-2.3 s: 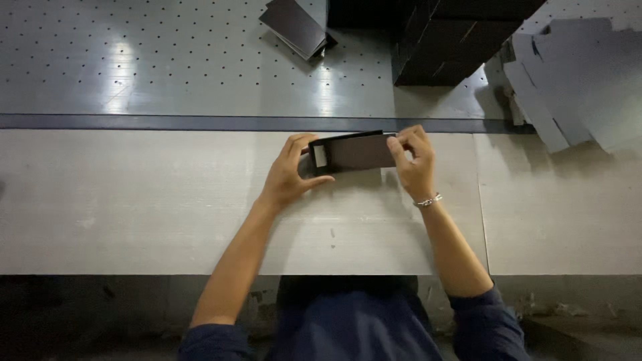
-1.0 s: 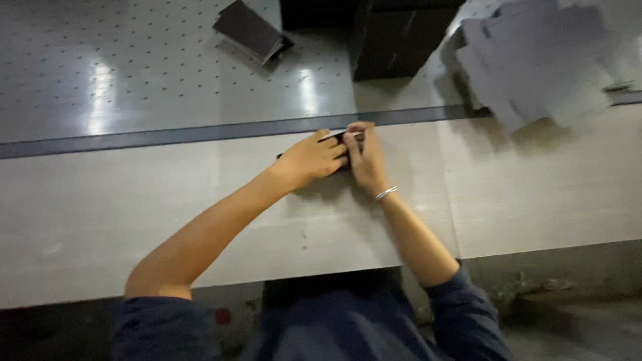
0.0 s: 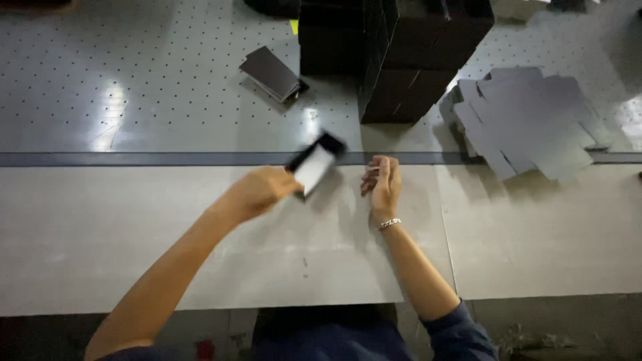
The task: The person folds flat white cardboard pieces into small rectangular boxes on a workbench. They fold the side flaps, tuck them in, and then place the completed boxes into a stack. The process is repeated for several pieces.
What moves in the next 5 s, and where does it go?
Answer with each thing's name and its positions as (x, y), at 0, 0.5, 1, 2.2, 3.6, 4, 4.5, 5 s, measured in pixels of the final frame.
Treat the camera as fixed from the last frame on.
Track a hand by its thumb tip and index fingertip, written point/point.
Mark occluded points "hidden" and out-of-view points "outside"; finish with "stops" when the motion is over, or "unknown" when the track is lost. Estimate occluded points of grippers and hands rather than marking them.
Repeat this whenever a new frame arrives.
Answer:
small black folded cardboard box: (315, 165) outside (328, 4) (326, 11) hidden hidden hidden hidden
white and black die-cut cardboard box blank: (530, 122) (530, 122) (530, 122) (538, 127) (335, 205) (336, 199) (333, 202) (331, 201)
left hand: (285, 189)/(293, 189) (330, 4)/outside (336, 20)/outside (325, 215)/(322, 193) (294, 248)/(315, 231) (307, 225)/(291, 190) (330, 256)/(326, 224) (337, 294)/(332, 225)
right hand: (387, 157)/(374, 160) (382, 155)/(369, 163) (376, 154)/(365, 163) (490, 127)/(493, 132) (367, 268)/(362, 245) (358, 217)/(388, 186) (349, 225)/(351, 197) (333, 229)/(326, 201)

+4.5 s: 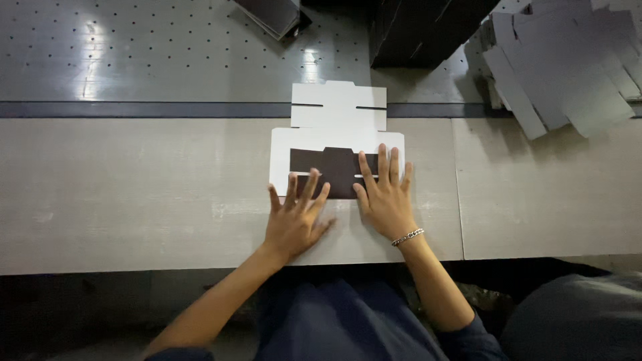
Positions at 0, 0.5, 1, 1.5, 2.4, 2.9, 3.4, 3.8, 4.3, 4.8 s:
white and black die-cut cardboard box blank: (338, 160) (334, 159) (336, 173) (340, 171) (338, 166) (338, 165) (360, 187) (342, 187) (323, 218) (317, 173)
left hand: (334, 219)/(330, 185) (340, 257)/(336, 185) (315, 204)/(329, 198) (325, 211)/(331, 190) (320, 195)/(334, 179) (346, 200)/(344, 165) (303, 212)/(308, 196) (312, 199)/(287, 161) (286, 175)/(294, 175) (333, 214)/(335, 209)
right hand: (355, 185)/(358, 155) (337, 190)/(330, 160) (359, 216)/(352, 211) (349, 210)/(342, 183) (349, 186)/(345, 172) (343, 201)/(343, 153) (326, 232)/(320, 205) (310, 190)/(314, 156) (324, 254)/(328, 256) (354, 231)/(348, 198)

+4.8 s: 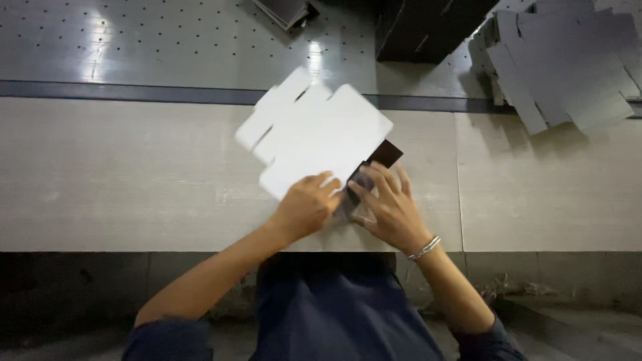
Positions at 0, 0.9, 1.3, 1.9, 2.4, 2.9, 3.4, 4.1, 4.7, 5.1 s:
white and black die-cut cardboard box blank: (323, 155) (335, 173) (338, 182) (340, 177) (341, 174) (336, 166) (335, 166) (336, 146) (334, 143) (333, 141)
left hand: (335, 201)/(337, 197) (335, 225)/(339, 174) (322, 260)/(340, 212) (318, 218)/(329, 201) (313, 210)/(324, 198) (319, 178)/(331, 162) (350, 199)/(332, 154) (314, 186)/(316, 189) (323, 170)/(325, 159) (346, 225)/(340, 169)
right hand: (355, 219)/(351, 185) (380, 173)/(415, 145) (362, 256)/(354, 208) (375, 239)/(358, 202) (377, 203)/(367, 193) (361, 174)/(354, 159) (342, 187)/(360, 144) (368, 188)/(359, 189) (353, 169)/(354, 155) (335, 179)/(338, 145)

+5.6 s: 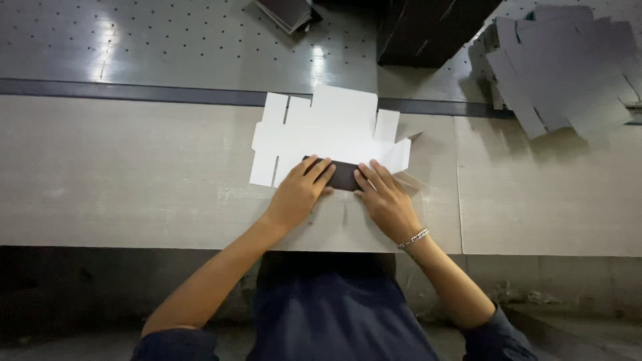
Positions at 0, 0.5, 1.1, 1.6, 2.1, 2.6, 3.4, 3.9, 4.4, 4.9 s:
white and black die-cut cardboard box blank: (339, 146) (333, 149) (329, 134) (328, 161) (387, 169) (350, 148) (347, 154) (344, 152) (343, 152) (343, 138)
left hand: (333, 191)/(334, 167) (336, 162)/(340, 151) (348, 150)/(340, 126) (321, 195)/(330, 186) (319, 183)/(340, 174) (315, 193)/(328, 189) (312, 198)/(315, 189) (325, 175)/(333, 166) (353, 200)/(343, 156) (319, 203)/(330, 197)
right hand: (355, 192)/(354, 172) (360, 162)/(352, 145) (345, 152)/(344, 126) (343, 190)/(340, 182) (415, 181)/(422, 182) (399, 201)/(391, 163) (395, 222)/(373, 190) (372, 177)/(370, 152) (345, 185)/(356, 143) (364, 210)/(360, 201)

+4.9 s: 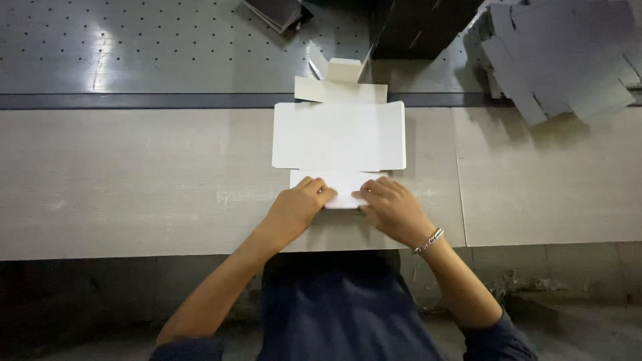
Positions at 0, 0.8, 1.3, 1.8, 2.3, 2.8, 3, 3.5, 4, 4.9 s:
white and black die-cut cardboard box blank: (339, 137) (341, 134) (337, 139) (338, 150) (359, 168) (357, 165) (339, 185) (296, 159) (322, 163) (316, 184)
left hand: (318, 204)/(329, 198) (326, 184)/(333, 171) (344, 163)/(336, 129) (340, 179)/(337, 183) (307, 204)/(309, 190) (305, 196)/(316, 149) (295, 182)/(302, 177) (335, 198)/(334, 190) (360, 221)/(366, 163) (312, 252)/(323, 216)
right hand: (364, 209)/(360, 200) (341, 189)/(344, 169) (341, 153)/(338, 132) (360, 199)/(352, 184) (332, 210)/(324, 194) (322, 180)/(320, 165) (327, 221)/(321, 197) (346, 211)/(339, 184) (386, 178)/(380, 171) (349, 227)/(345, 194)

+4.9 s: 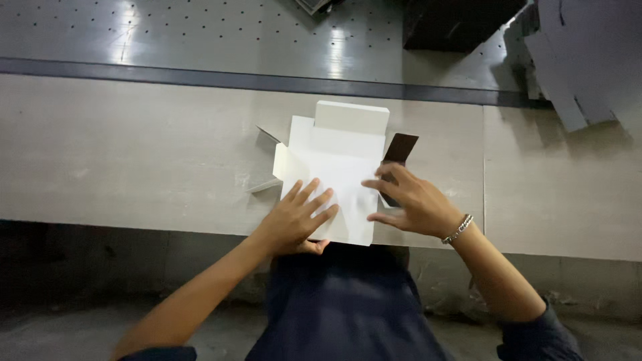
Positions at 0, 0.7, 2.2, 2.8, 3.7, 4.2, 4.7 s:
white and black die-cut cardboard box blank: (336, 172) (345, 170) (349, 161) (338, 145) (339, 140) (336, 138) (333, 139)
left hand: (326, 240)/(340, 206) (336, 239)/(338, 212) (363, 208)/(360, 162) (335, 194)/(319, 192) (332, 175)/(338, 158) (341, 228)/(338, 161) (352, 223)/(353, 163)
right hand: (367, 219)/(365, 186) (380, 188)/(378, 186) (369, 171)/(361, 148) (374, 184)/(374, 187) (355, 170)/(352, 160) (351, 170)/(352, 140) (360, 171)/(358, 141)

